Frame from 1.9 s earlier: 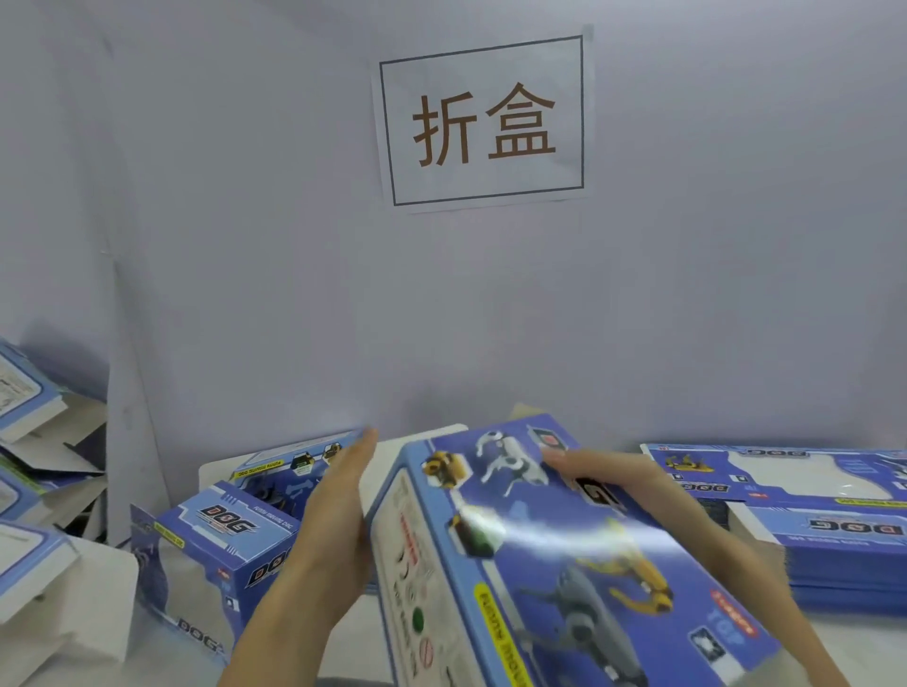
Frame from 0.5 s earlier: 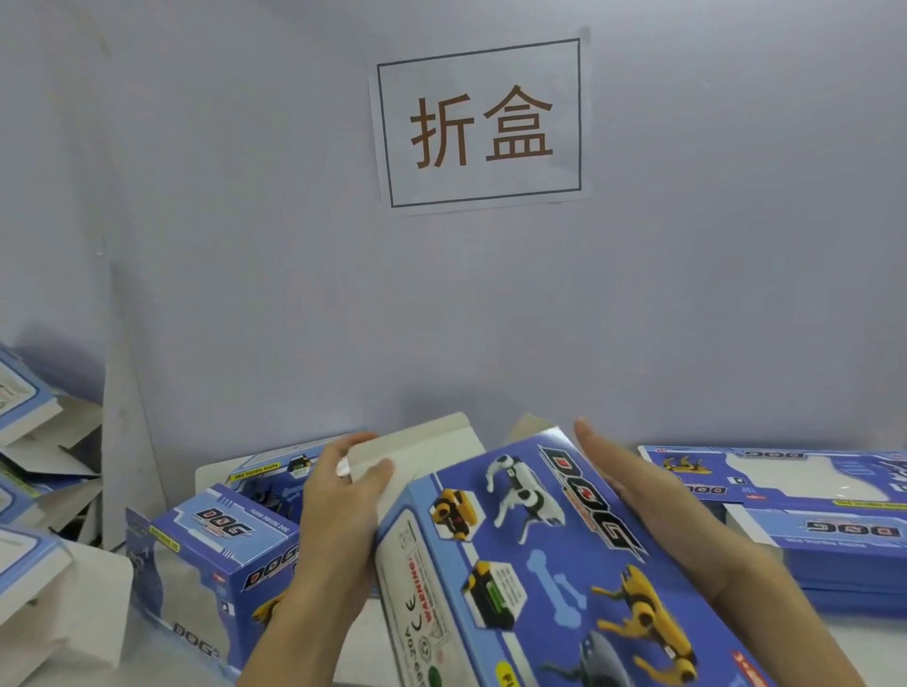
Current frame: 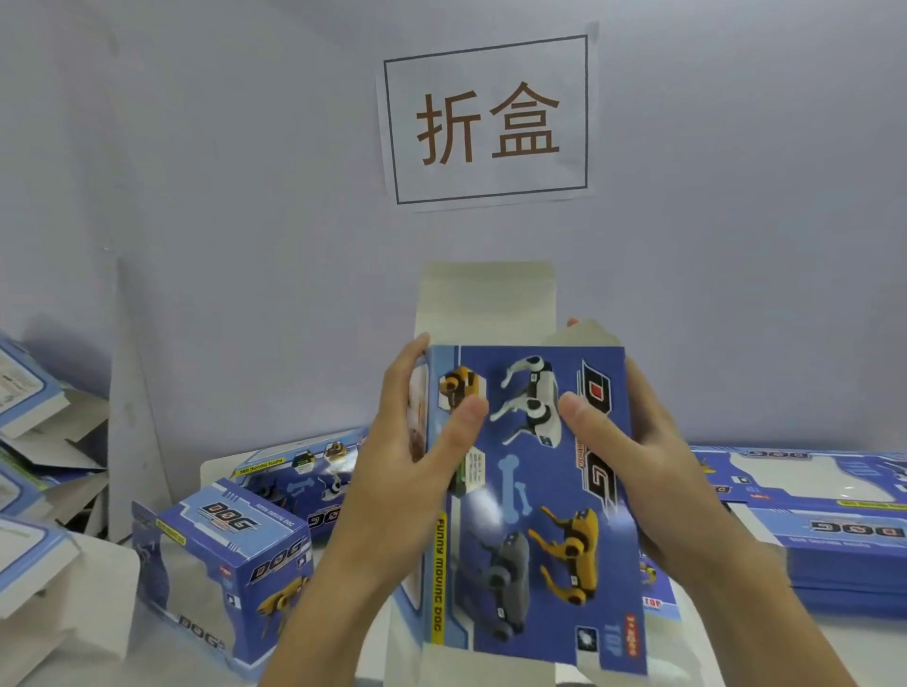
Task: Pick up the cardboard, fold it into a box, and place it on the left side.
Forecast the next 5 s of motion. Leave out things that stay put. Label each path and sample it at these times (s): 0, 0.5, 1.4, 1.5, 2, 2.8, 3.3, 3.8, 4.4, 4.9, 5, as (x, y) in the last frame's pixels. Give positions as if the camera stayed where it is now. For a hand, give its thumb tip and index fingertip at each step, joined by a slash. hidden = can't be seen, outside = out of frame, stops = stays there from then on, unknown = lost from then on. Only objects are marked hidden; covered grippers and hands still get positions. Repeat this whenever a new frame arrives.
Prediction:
blue robot dog cardboard box: (522, 496) (497, 494) (496, 522) (494, 520) (497, 519) (502, 522) (491, 520) (486, 519) (488, 516) (409, 399) (376, 386)
left hand: (475, 390)/(427, 318) (454, 418)/(432, 367) (413, 410)/(433, 408) (401, 408)/(427, 405) (417, 427)/(429, 400) (445, 422)/(467, 407) (470, 435)/(452, 406) (453, 452)/(452, 437) (471, 450)/(466, 417) (341, 401)/(291, 381) (291, 407)/(274, 403)
right hand: (572, 401)/(573, 335) (524, 423)/(534, 346) (554, 413)/(529, 409) (572, 405)/(525, 410) (530, 414)/(519, 391) (556, 426)/(533, 411) (529, 398)/(517, 400) (521, 448)/(506, 434) (526, 437)/(515, 421) (559, 396)/(542, 403) (511, 421)/(488, 463)

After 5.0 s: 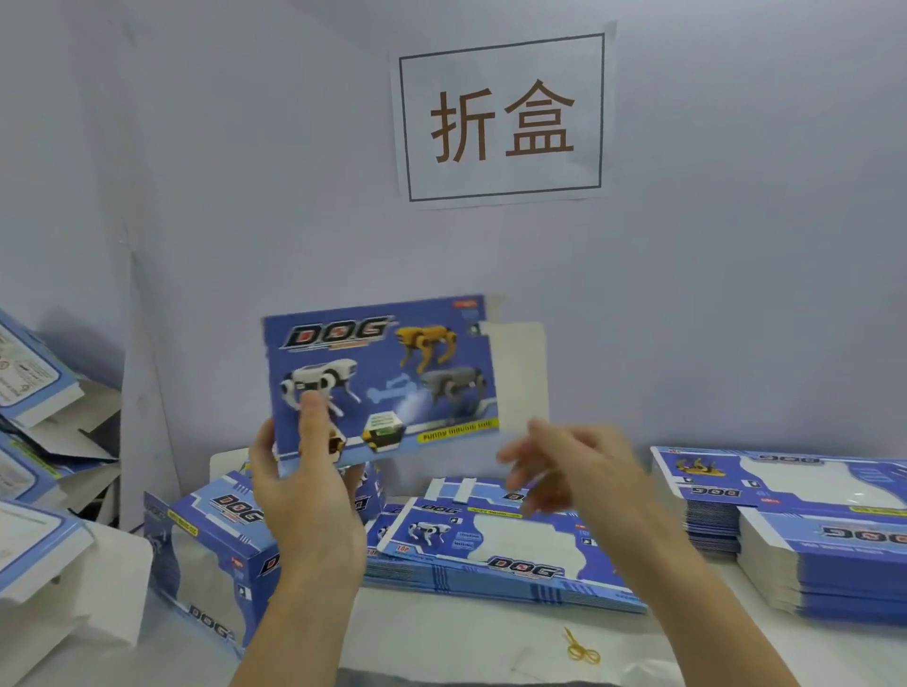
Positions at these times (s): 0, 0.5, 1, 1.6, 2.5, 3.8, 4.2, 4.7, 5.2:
blue robot dog cardboard box: (390, 382) (522, 432) (495, 561) (511, 585) (500, 571) (506, 611) (499, 581) (530, 452) (497, 428)
left hand: (307, 401)/(288, 397) (453, 437)/(449, 432) (465, 450)/(439, 397) (453, 458)/(478, 490) (391, 427)/(423, 415) (476, 490)/(488, 488) (392, 431)/(394, 434) (485, 482)/(458, 422) (457, 455)/(439, 390)
right hand: (524, 420)/(501, 461) (582, 419)/(606, 380) (528, 472)/(547, 405) (540, 457)/(506, 464) (530, 467)/(536, 409) (532, 494)/(521, 493) (509, 501)/(500, 437) (650, 398)/(625, 394) (571, 552)/(555, 534)

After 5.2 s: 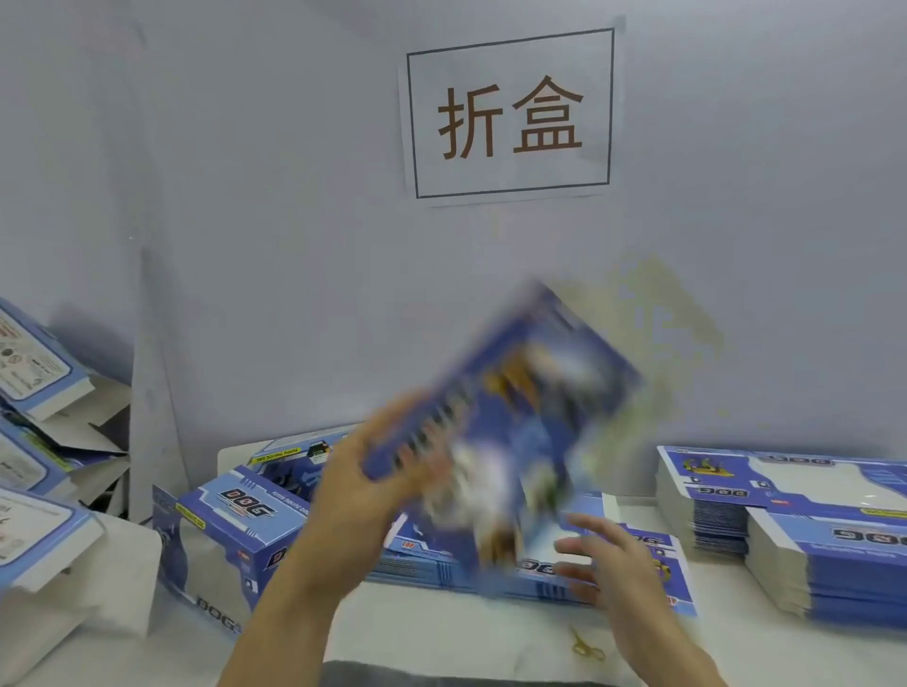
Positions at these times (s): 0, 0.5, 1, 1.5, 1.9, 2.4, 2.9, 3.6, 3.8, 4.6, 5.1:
blue robot dog cardboard box: (546, 545) (546, 545) (515, 533) (517, 422) (507, 453) (509, 443) (496, 471) (529, 493) (516, 516) (496, 523) (518, 527)
left hand: (463, 451)/(446, 386) (464, 547)/(453, 494) (448, 550)/(450, 515) (437, 468)/(409, 438) (453, 439)/(448, 426) (492, 459)/(414, 373) (509, 461)/(452, 387) (515, 444)/(455, 374) (496, 426)/(429, 346) (462, 404)/(468, 413) (446, 428)/(412, 334)
right hand: (576, 550)/(560, 533) (568, 548)/(555, 528) (556, 550)/(539, 529) (645, 425)/(623, 430) (604, 432)/(594, 408) (582, 432)/(570, 391) (502, 465)/(531, 389) (557, 438)/(592, 378) (524, 455)/(579, 367) (562, 419)/(527, 401) (559, 431)/(561, 359)

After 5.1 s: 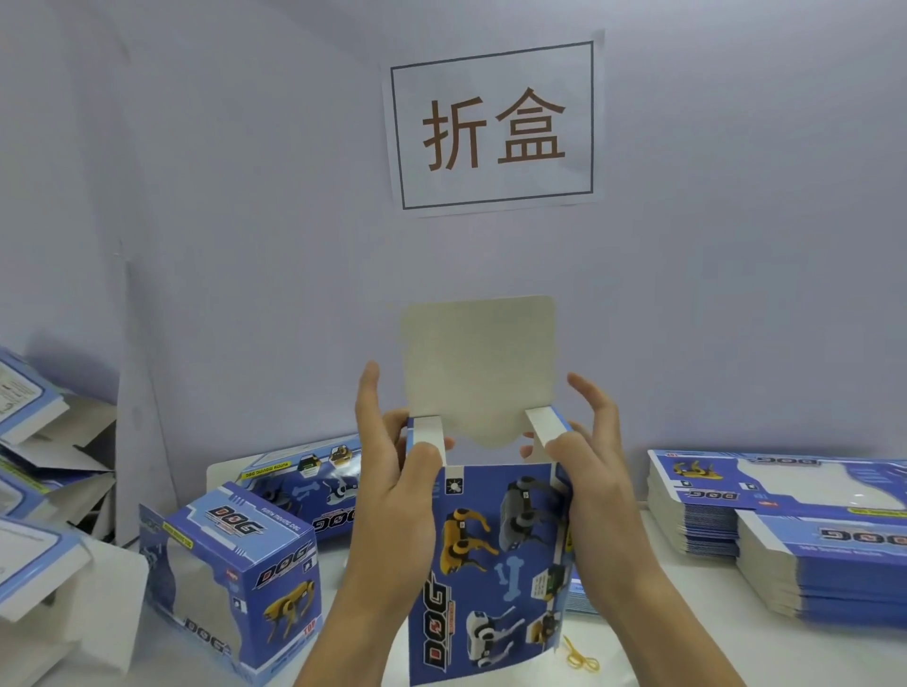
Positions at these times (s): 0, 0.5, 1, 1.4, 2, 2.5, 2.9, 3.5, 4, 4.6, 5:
blue robot dog cardboard box: (489, 552) (491, 545) (483, 550) (514, 487) (448, 601) (479, 608) (486, 604) (504, 570) (497, 514) (490, 513) (498, 544)
left hand: (432, 441)/(397, 348) (421, 434)/(425, 426) (355, 398)/(395, 360) (400, 411)/(421, 396) (432, 481)/(444, 461) (463, 483)/(462, 467) (454, 477)/(461, 457) (430, 427)/(457, 452) (413, 412)/(415, 381) (437, 410)/(429, 370) (435, 438)/(453, 455)
right hand: (545, 442)/(547, 369) (552, 446)/(529, 421) (512, 467)/(538, 365) (632, 375)/(590, 370) (511, 469)/(492, 473) (514, 484)/(506, 471) (525, 479)/(522, 451) (602, 429)/(615, 416) (532, 428)/(545, 352) (541, 439)/(533, 370) (546, 423)/(546, 417)

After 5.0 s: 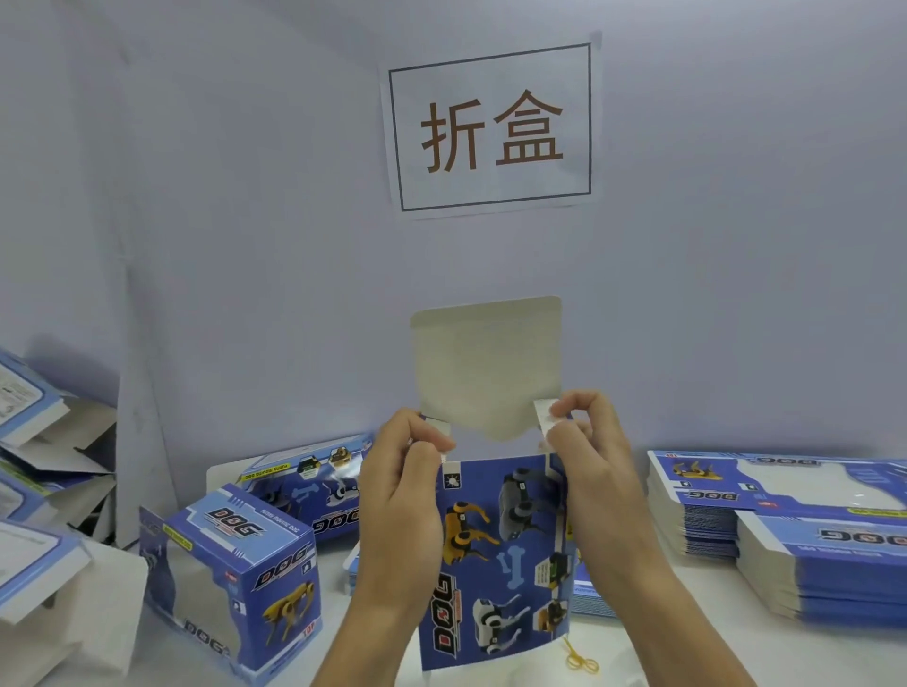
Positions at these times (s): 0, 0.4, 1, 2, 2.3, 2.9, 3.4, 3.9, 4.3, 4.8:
blue robot dog cardboard box: (496, 545) (496, 541) (492, 533) (483, 532) (479, 531) (482, 533) (487, 533) (482, 532) (481, 530) (379, 439)
left hand: (432, 439)/(451, 456) (420, 418)/(448, 394) (429, 430)/(434, 401) (447, 456)/(462, 425) (466, 471)/(464, 434) (456, 475)/(468, 450) (450, 456)/(465, 436) (447, 453)/(456, 436) (449, 455)/(451, 425) (280, 436)/(273, 467)
right hand: (543, 424)/(544, 419) (563, 429)/(531, 408) (549, 403)/(529, 393) (530, 451)/(519, 425) (530, 458)/(517, 425) (533, 460)/(532, 441) (525, 472)/(527, 404) (526, 463)/(520, 436) (522, 455)/(520, 413) (474, 471)/(462, 477)

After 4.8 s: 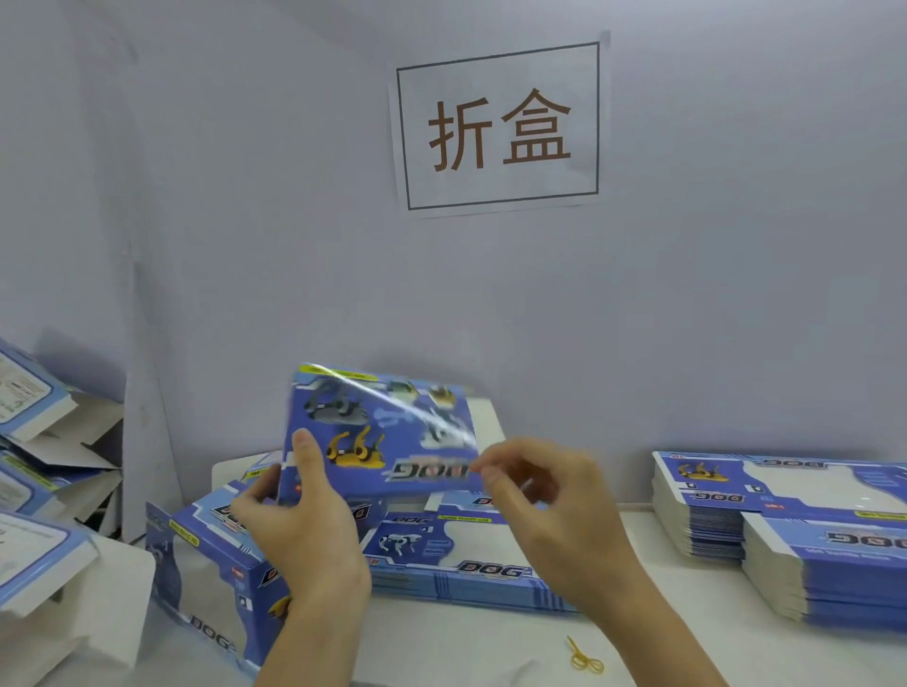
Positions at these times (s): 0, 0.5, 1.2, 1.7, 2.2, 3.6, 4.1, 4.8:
blue robot dog cardboard box: (385, 436) (554, 416) (500, 566) (511, 585) (517, 579) (544, 610) (524, 603) (563, 476)
left hand: (287, 433)/(280, 463) (468, 455)/(441, 450) (460, 458)/(457, 429) (436, 479)/(444, 464) (418, 473)/(454, 491) (476, 487)/(487, 472) (454, 482)/(460, 470) (491, 515)/(482, 460)
right hand: (482, 469)/(469, 475) (560, 417)/(572, 413) (499, 495)/(535, 409) (538, 472)/(528, 470) (574, 461)/(545, 481) (548, 482)/(531, 468) (543, 458)/(512, 446) (681, 411)/(621, 396)

